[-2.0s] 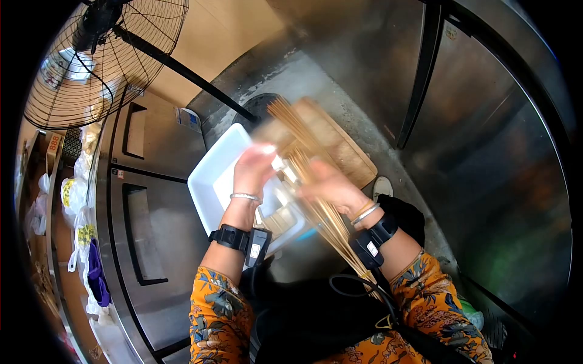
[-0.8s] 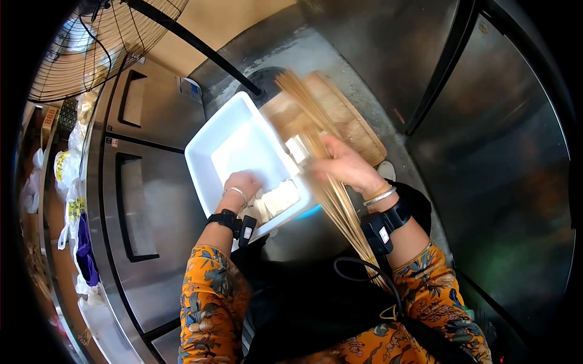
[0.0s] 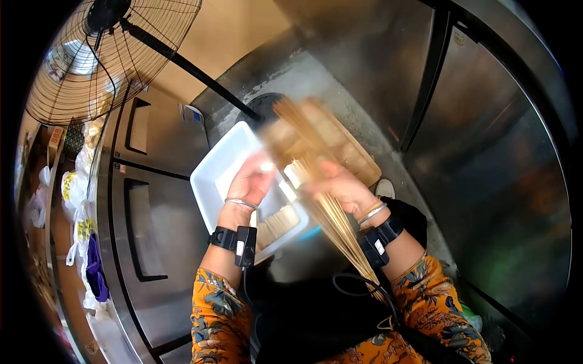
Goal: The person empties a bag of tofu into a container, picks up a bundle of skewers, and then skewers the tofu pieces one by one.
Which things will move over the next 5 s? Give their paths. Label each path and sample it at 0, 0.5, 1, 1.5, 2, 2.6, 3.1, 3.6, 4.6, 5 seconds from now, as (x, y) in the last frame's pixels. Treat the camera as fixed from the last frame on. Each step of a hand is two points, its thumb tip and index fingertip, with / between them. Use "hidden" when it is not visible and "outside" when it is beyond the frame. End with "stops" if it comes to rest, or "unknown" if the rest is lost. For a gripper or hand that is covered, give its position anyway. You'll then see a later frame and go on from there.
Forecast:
white tofu piece: (266, 167) (279, 155) (279, 157) (295, 169) (300, 170) (299, 172) hidden hidden hidden hidden
white tofu piece: hidden hidden hidden hidden hidden (251, 183) (273, 159) (264, 151) (257, 155) (265, 160)
left hand: (256, 155)/(262, 148) (274, 149)/(272, 143) (276, 149)/(275, 143) (293, 160)/(293, 157) (253, 203)/(243, 204) (245, 177)/(247, 175) (267, 155)/(272, 150) (259, 151)/(263, 140) (250, 152)/(257, 145) (259, 155)/(265, 142)
right hand: (306, 187)/(311, 165) (304, 190)/(310, 164) (302, 192)/(310, 166) (305, 186)/(304, 170) (310, 182)/(312, 168) (311, 185)/(309, 168) (309, 184)/(309, 168) (307, 185)/(307, 170) (305, 188)/(304, 173) (303, 189)/(300, 173)

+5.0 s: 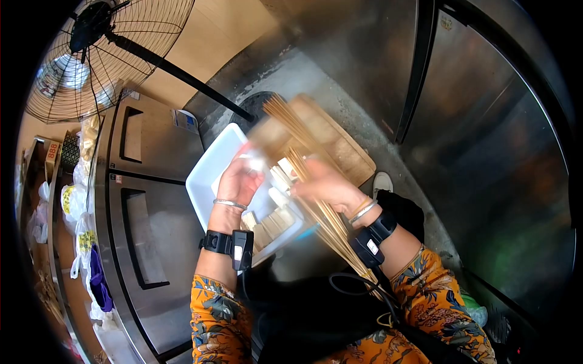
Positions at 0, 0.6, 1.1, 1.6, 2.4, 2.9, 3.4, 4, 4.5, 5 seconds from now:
white tofu piece: (254, 162) (257, 158) (265, 159) (289, 166) (289, 170) hidden hidden hidden hidden hidden
white tofu piece: hidden hidden hidden hidden hidden (231, 184) (255, 166) (261, 154) (268, 156) (286, 171)
left hand: (247, 158)/(253, 144) (254, 157)/(255, 146) (269, 167)/(266, 152) (261, 171)/(255, 156) (253, 218)/(253, 211) (224, 181)/(230, 175) (245, 160)/(249, 146) (260, 158)/(258, 143) (270, 165)/(266, 148) (284, 174)/(281, 159)
right hand: (293, 190)/(289, 173) (292, 190)/(289, 174) (292, 188)/(289, 171) (299, 179)/(300, 164) (303, 181)/(299, 167) (302, 182)/(302, 164) (296, 186)/(304, 161) (295, 187)/(293, 168) (295, 186)/(293, 168) (299, 181)/(298, 169)

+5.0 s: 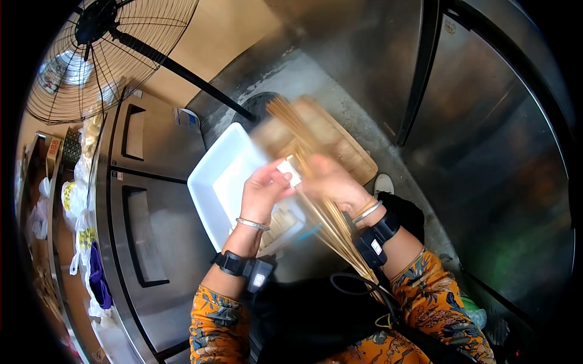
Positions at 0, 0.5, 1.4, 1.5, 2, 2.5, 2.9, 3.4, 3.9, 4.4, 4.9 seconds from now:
white tofu piece: hidden hidden hidden hidden hidden hidden hidden hidden (249, 179) (268, 160) (271, 158)
left hand: (287, 175)/(284, 160) (279, 185)/(275, 171) (332, 239)/(320, 232) (329, 241)/(312, 227) (336, 231)/(326, 224) (333, 227)/(340, 227) (298, 248)/(308, 243) (256, 218)/(245, 217) (238, 172)/(242, 166) (261, 152)/(262, 148) (269, 155)/(267, 148)
right hand: (302, 183)/(301, 171) (309, 185)/(306, 163) (317, 184)/(316, 184) (319, 182)/(320, 184) (321, 180)/(323, 180) (313, 183)/(311, 185) (310, 187)/(310, 187) (307, 188)/(307, 187) (303, 194)/(303, 191) stops

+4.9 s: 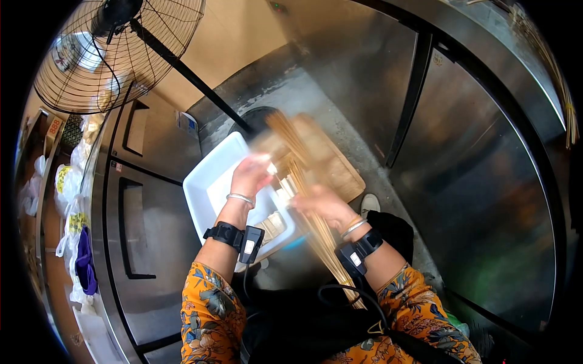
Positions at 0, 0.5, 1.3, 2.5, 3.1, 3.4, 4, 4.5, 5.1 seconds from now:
white tofu piece: (269, 166) (281, 173) (284, 178) hidden hidden hidden hidden hidden hidden
white tofu piece: hidden hidden hidden (256, 184) (260, 174) (262, 175) (267, 173) (272, 174) (285, 182)
left hand: (267, 162)/(265, 156) (282, 174)/(279, 164) (237, 228)/(225, 229) (248, 175)/(252, 166) (253, 167)/(258, 162) (253, 166)/(259, 161) (258, 164)/(262, 158) (269, 172)/(269, 164) (283, 182)/(282, 173)
right hand: (293, 201)/(295, 199) (294, 199)/(297, 200) (302, 195)/(300, 191) (294, 202)/(297, 184) (295, 202)/(293, 187) (293, 204)/(292, 192) (291, 204)/(292, 191) (293, 203)/(293, 190) (297, 197)/(297, 185)

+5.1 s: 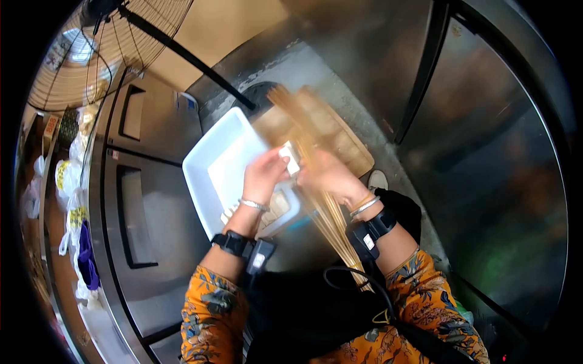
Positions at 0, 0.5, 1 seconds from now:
left hand: (287, 159)/(285, 149) (245, 201)/(236, 201) (234, 169)/(234, 160)

